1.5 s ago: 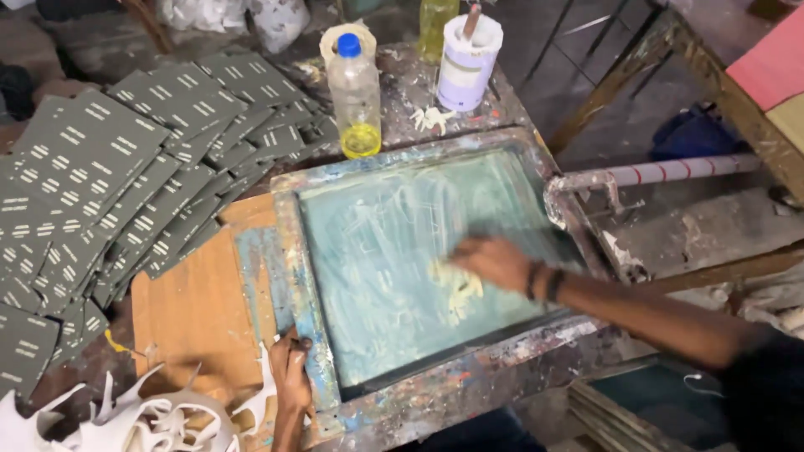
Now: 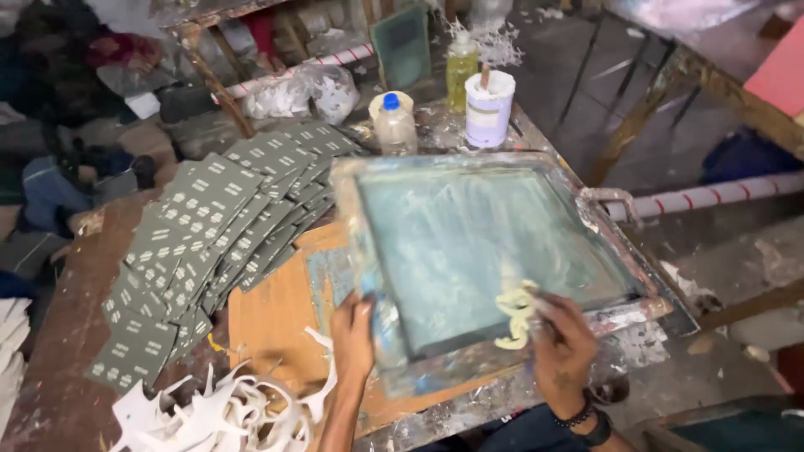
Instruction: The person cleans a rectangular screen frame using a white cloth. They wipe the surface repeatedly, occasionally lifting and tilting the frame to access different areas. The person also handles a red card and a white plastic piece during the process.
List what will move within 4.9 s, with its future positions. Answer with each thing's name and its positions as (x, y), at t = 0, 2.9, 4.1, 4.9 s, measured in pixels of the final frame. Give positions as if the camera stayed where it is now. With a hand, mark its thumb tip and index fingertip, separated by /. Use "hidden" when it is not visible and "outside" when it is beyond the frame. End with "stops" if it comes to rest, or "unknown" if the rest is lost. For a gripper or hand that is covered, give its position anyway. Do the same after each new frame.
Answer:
paint-stained screen printing frame with green mesh: (492, 257) (795, 96) (468, 276) (477, 267)
crumpled off-white cloth: (516, 311) hidden (471, 229) (478, 274)
left hand: (367, 301)/(373, 299) (609, 417)/(648, 415) (369, 358)/(375, 371) (378, 356)/(378, 370)
right hand: (532, 319)/(531, 301) outside (481, 231)/(468, 225) (484, 262)/(473, 262)

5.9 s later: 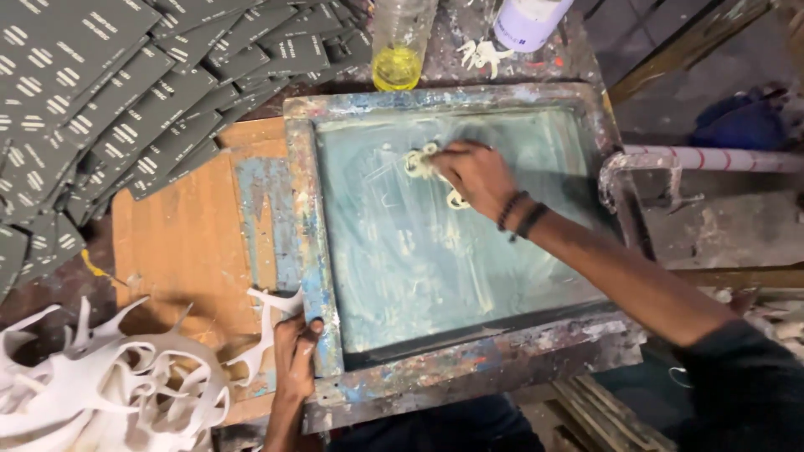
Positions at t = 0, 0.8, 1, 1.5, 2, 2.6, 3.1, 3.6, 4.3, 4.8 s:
paint-stained screen printing frame with green mesh: (459, 236) (467, 238) (468, 232) (469, 232) (474, 234) (475, 232) (481, 235) (472, 235) (480, 234) (482, 231)
crumpled off-white cloth: (431, 169) (441, 247) (440, 177) (417, 196) (344, 231) (348, 245) (357, 337) (357, 263) (366, 352) (359, 340)
left hand: (317, 327)/(314, 336) (316, 325)/(316, 332) (314, 327)/(311, 336) (315, 327)/(313, 337) (318, 327)/(313, 337) (321, 324)/(319, 332) (316, 330)/(318, 313) (317, 329)/(317, 333) (319, 334)/(318, 341) (317, 332)/(314, 341)
right hand: (445, 178)/(434, 172) (455, 240)/(439, 231) (448, 184)/(441, 176) (435, 210)/(423, 200) (354, 247)/(339, 241) (375, 250)/(348, 244) (380, 335)/(364, 330) (381, 272)/(367, 264) (403, 349)/(374, 361) (391, 351)/(367, 355)

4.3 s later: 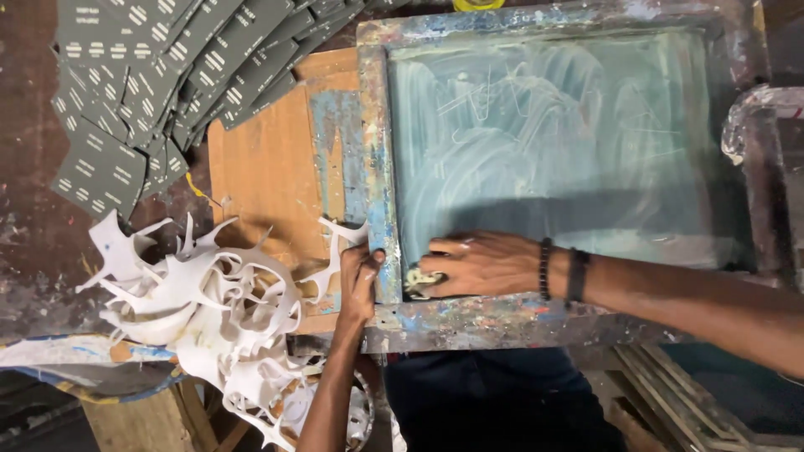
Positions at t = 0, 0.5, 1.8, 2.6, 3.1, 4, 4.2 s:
paint-stained screen printing frame with green mesh: (559, 169) (561, 168) (539, 181) (545, 178) (550, 177) (555, 175) (571, 172)
crumpled off-white cloth: (423, 280) (418, 267) (529, 177) (528, 158) (538, 109) (575, 238) (609, 278)
left hand: (380, 258)/(379, 265) (378, 257)/(376, 266) (370, 258)/(378, 254) (376, 256)/(377, 260) (379, 263)/(380, 265) (373, 241)/(381, 237) (376, 233)/(390, 223)
right hand: (461, 282)/(431, 290) (448, 281)/(425, 282) (553, 174)/(542, 167) (552, 159)/(529, 146) (551, 129)/(531, 119) (591, 241)/(576, 220) (647, 297)/(646, 268)

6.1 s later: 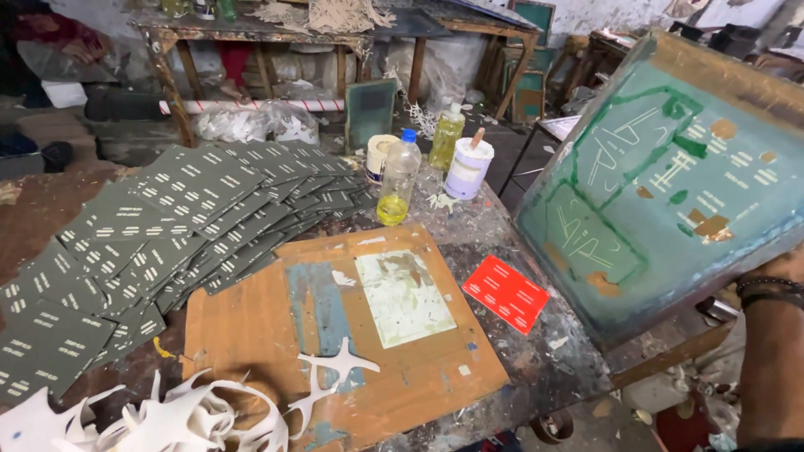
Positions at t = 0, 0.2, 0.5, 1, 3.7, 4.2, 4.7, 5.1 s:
paint-stained screen printing frame with green mesh: hidden hidden hidden (677, 191) (649, 193) (483, 263) (432, 320) (434, 320)
crumpled off-white cloth: hidden hidden hidden hidden hidden (527, 295) (458, 293) (451, 302)

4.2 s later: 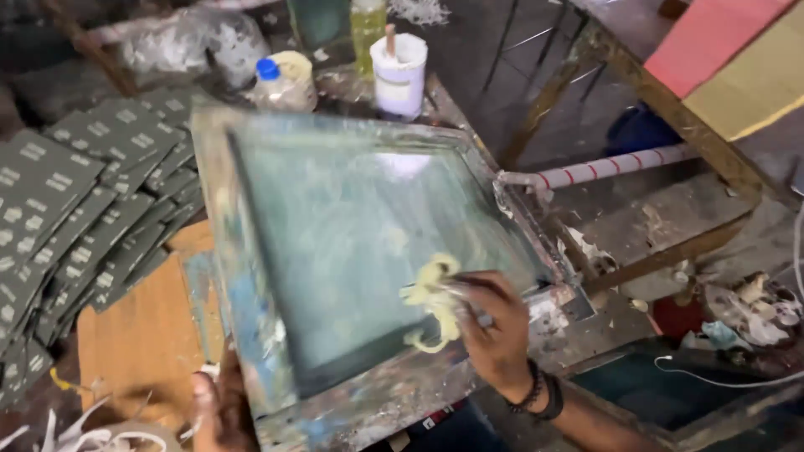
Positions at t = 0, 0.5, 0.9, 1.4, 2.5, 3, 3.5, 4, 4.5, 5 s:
paint-stained screen printing frame with green mesh: (383, 251) (374, 287) (373, 288) (385, 289) (381, 283) (375, 283) (379, 284) (375, 279) stops
crumpled off-white cloth: (433, 296) (389, 262) (386, 269) (383, 291) (340, 269) stops
left hand: (226, 402)/(279, 342) (258, 400)/(267, 377) (262, 407)/(256, 399) (267, 405)/(270, 379) (264, 399)/(271, 379) (260, 401)/(270, 380) (266, 403)/(263, 409) (261, 391)/(266, 390) (265, 394)/(261, 404) (261, 391)/(266, 389)
right hand: (469, 299)/(463, 281) (402, 265)/(382, 258) (399, 265)/(382, 259) (391, 283)/(379, 280) (402, 233)/(375, 221) (402, 239)/(377, 223) (414, 258)/(390, 242) (442, 304)/(410, 289) (449, 300)/(414, 284) (468, 306)/(433, 296)

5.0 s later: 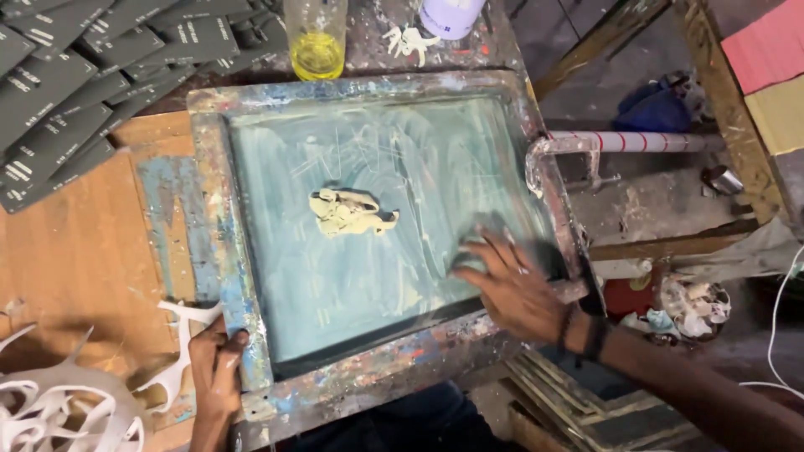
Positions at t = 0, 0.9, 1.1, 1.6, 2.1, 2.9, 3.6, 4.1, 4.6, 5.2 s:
crumpled off-white cloth: (350, 212) (350, 212) (350, 212) (350, 212) (350, 212) (350, 212) (350, 212) (341, 229) (369, 165) (381, 229)
left hand: (240, 340)/(244, 334) (241, 341)/(243, 340) (245, 340)/(242, 345) (244, 342)/(251, 330) (239, 340)/(250, 321) (236, 345)/(246, 323) (237, 341)/(245, 317) (236, 342)/(245, 324) (234, 341)/(245, 319) (244, 342)/(252, 323)
right hand: (488, 287)/(454, 268) (486, 279)/(450, 258) (470, 221)/(440, 197) (456, 193)/(432, 164) (453, 189)/(426, 160) (453, 197)/(428, 172) (457, 201)/(434, 172) (373, 252)/(354, 238) (393, 189)/(378, 174) (402, 231)/(387, 226)

